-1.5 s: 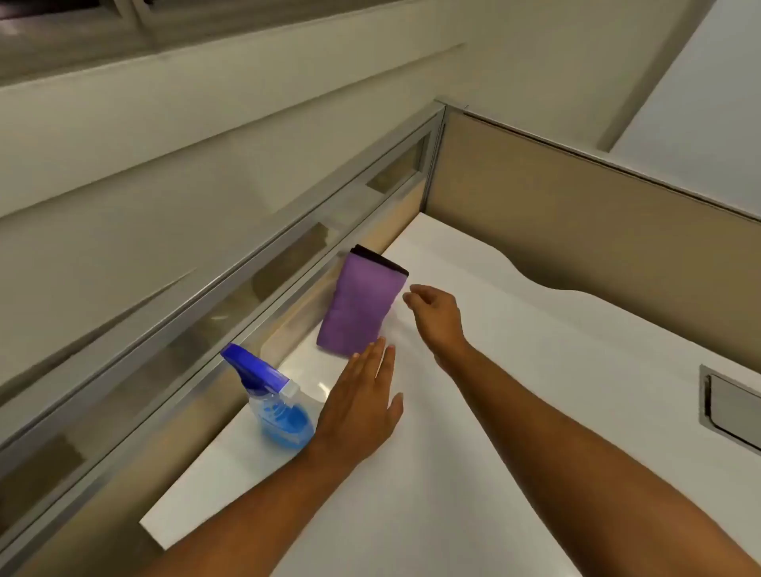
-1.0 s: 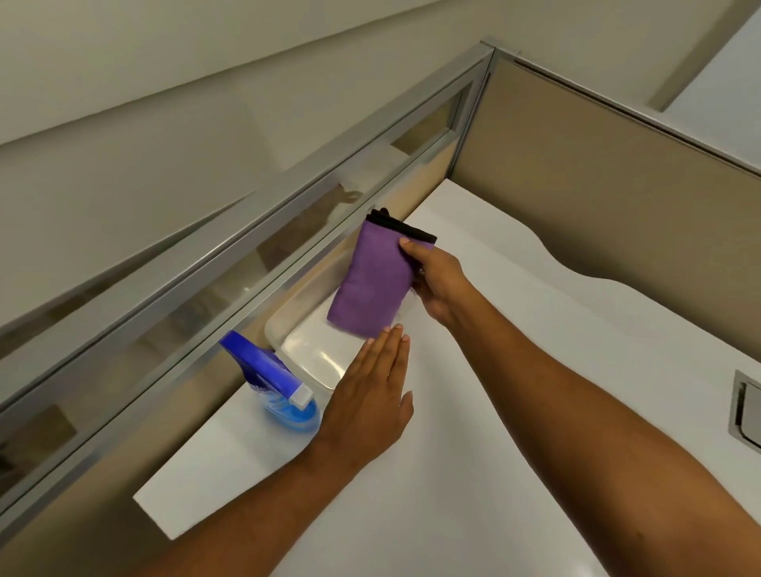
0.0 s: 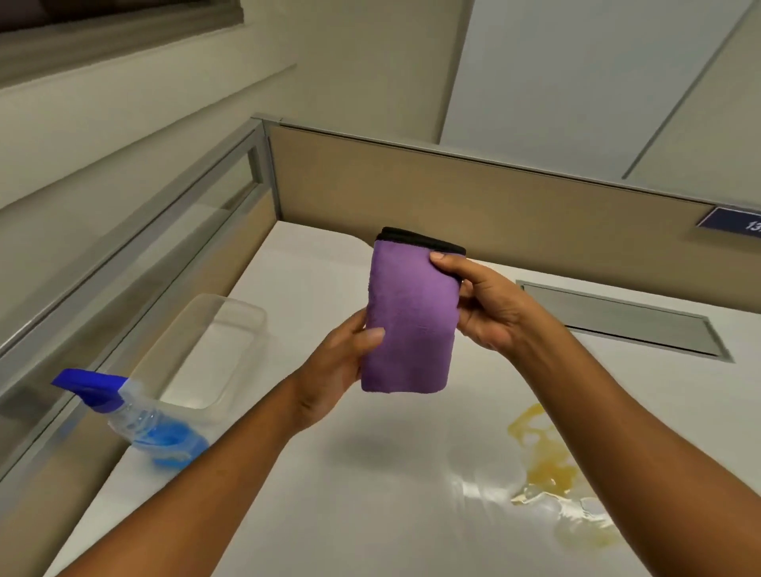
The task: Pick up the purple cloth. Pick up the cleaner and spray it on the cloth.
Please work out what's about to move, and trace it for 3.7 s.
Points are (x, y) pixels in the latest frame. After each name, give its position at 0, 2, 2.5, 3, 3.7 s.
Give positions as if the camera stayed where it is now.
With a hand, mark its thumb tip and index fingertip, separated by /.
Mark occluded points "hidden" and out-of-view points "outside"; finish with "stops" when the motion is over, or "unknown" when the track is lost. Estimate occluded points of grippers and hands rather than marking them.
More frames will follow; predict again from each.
purple cloth with black trim: (413, 313) hidden hidden (300, 378) (290, 382)
blue cleaner spray bottle: (140, 424) (140, 424) (146, 423) (150, 440) (178, 445)
left hand: (386, 325)/(399, 307) (245, 427)/(239, 449) (134, 437)/(84, 403) (145, 420)/(112, 399) (186, 385)/(190, 372)

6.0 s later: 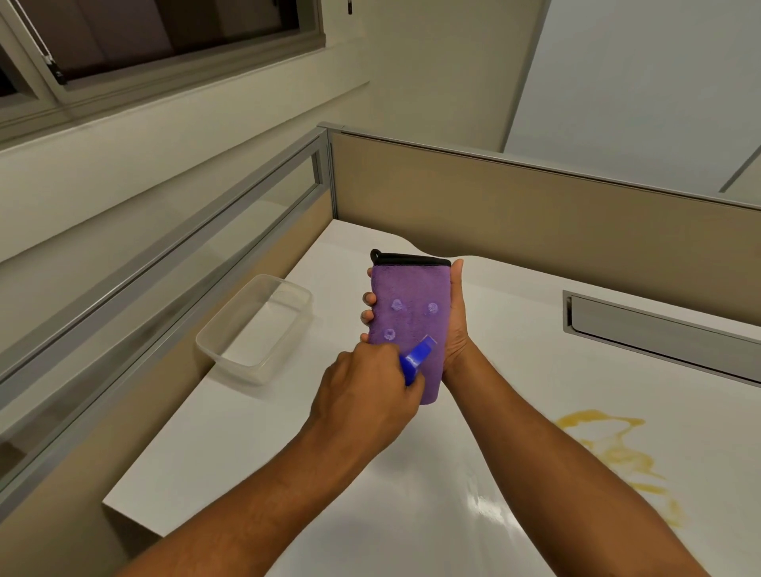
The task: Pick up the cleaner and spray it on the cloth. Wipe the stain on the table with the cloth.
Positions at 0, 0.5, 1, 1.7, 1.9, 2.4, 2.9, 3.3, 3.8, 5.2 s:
purple cloth with black trim: hidden hidden (408, 343) (368, 359) (365, 359) (401, 371) (572, 475) outside (710, 549) (681, 453)
blue cleaner spray bottle: (411, 364) (394, 358) (348, 357) (172, 392) (177, 389) (190, 392) (202, 400) hidden hidden hidden
left hand: (417, 366)/(387, 346) (399, 357)/(375, 352) (370, 353)/(355, 363) (187, 340)/(187, 338) (188, 341)/(187, 338) (220, 384)/(168, 370) (437, 474)/(426, 442) (479, 430)/(478, 367) (481, 396)/(482, 362) (486, 398)/(486, 360)

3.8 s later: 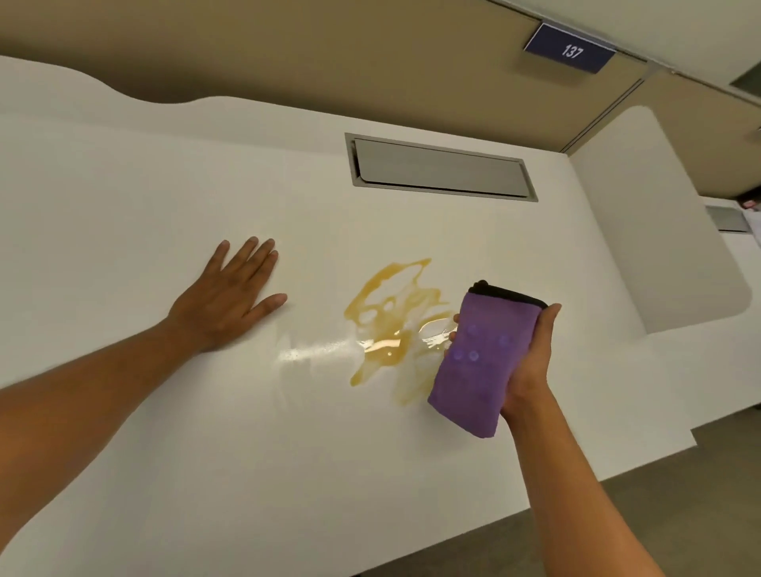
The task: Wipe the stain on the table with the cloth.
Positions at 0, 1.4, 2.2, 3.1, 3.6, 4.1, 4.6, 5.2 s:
purple cloth with black trim: (485, 359) (459, 276) (504, 310) (447, 277) (503, 365) (478, 374) (413, 372) (423, 349)
right hand: (549, 299)/(470, 296) (447, 252)/(463, 240) (499, 284)/(517, 277) (433, 256)/(448, 240) (488, 337)/(502, 322) (460, 349)/(472, 327) (393, 359)/(401, 331) (403, 331)/(413, 305)

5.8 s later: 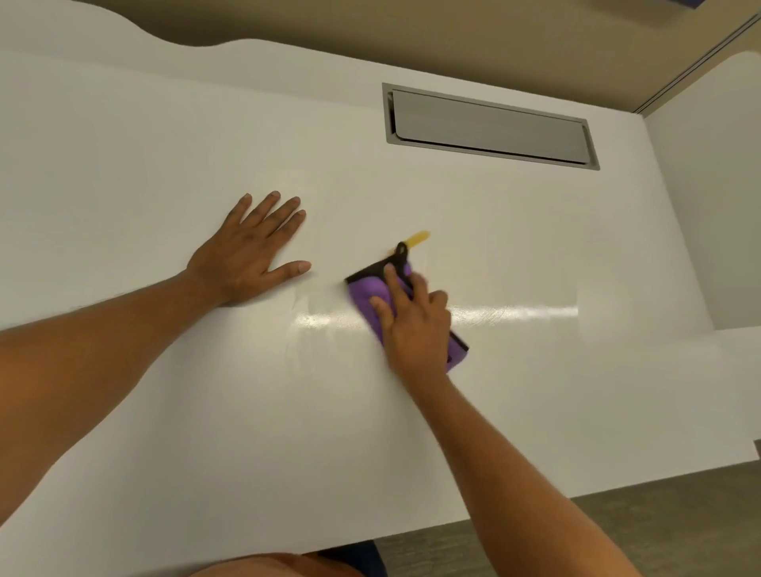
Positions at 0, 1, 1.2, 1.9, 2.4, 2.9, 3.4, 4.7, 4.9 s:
purple cloth with black trim: (403, 314) (409, 361) (501, 370) (440, 382) (434, 222) (463, 295) (364, 285) (520, 323) (407, 334)
left hand: (306, 262)/(299, 208) (306, 264)/(299, 208) (307, 264)/(298, 208) (306, 261)/(298, 206) (307, 262)/(300, 206) (305, 259)/(298, 204) (297, 246)/(296, 206) (300, 251)/(296, 207) (300, 252)/(296, 207)
right hand: (382, 295)/(396, 268) (387, 348)/(400, 320) (483, 344)/(495, 322) (421, 375)/(426, 346) (415, 196)/(433, 179) (445, 272)/(459, 248) (337, 276)/(346, 243) (512, 292)/(537, 282) (386, 313)/(409, 287)

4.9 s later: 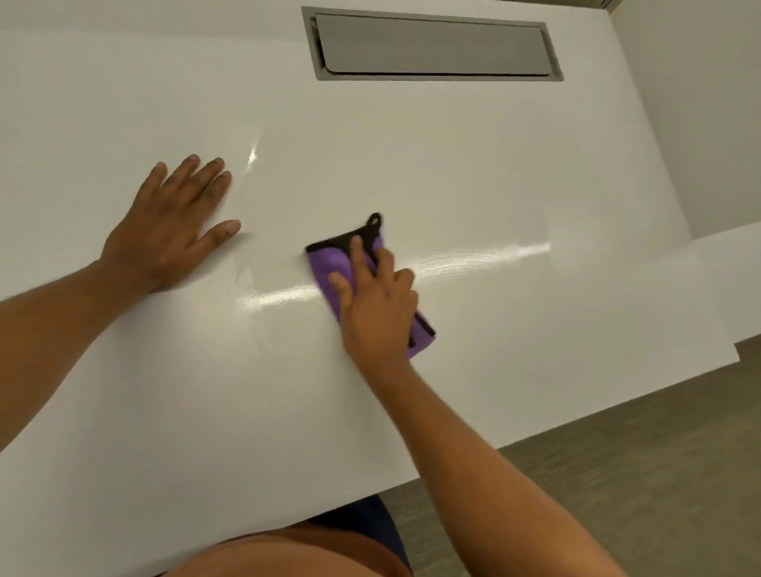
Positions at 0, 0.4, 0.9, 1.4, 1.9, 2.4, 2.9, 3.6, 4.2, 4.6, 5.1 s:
purple cloth with black trim: (367, 293) (515, 316) (361, 227) (346, 260) (341, 241) (495, 254) (359, 232) (348, 235) (346, 152) (372, 302) (403, 172)
right hand: (340, 274)/(363, 242) (499, 286)/(517, 267) (335, 209)/(352, 179) (316, 255)/(320, 219) (312, 239)/(318, 206) (478, 226)/(493, 205) (327, 226)/(342, 195) (317, 230)/(328, 192) (309, 139)/(327, 111) (343, 307)/(351, 268) (372, 163)/(383, 136)

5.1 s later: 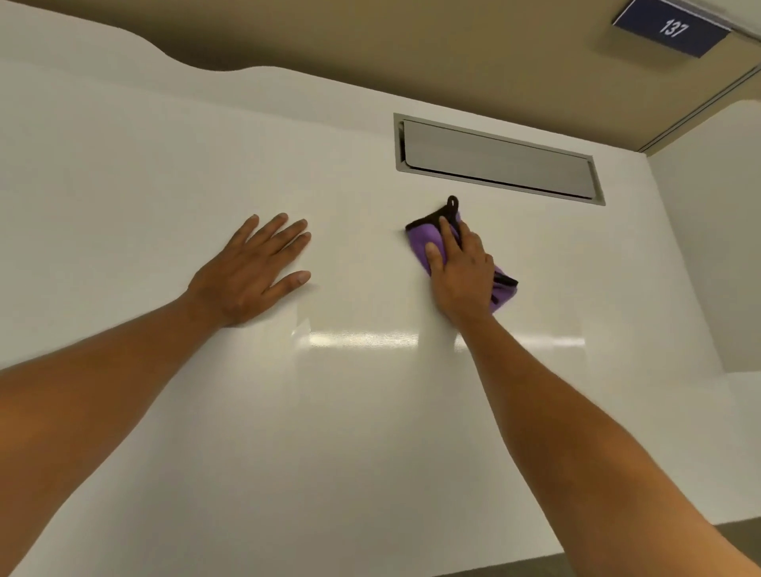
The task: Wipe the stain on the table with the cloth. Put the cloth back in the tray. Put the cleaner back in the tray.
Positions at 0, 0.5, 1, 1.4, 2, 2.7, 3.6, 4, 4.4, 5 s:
purple cloth with black trim: (459, 259) (390, 387) (420, 363) (359, 352) (13, 351) outside outside outside outside outside
left hand: (304, 271)/(305, 230) (290, 325)/(280, 276) (304, 404)/(298, 339) (266, 360)/(321, 349) (16, 468)/(49, 389) outside outside outside outside outside
right hand: (434, 247)/(446, 225) (358, 389)/(347, 360) (433, 304)/(392, 304) (361, 289)/(296, 296) (72, 263)/(22, 285) outside outside outside outside outside

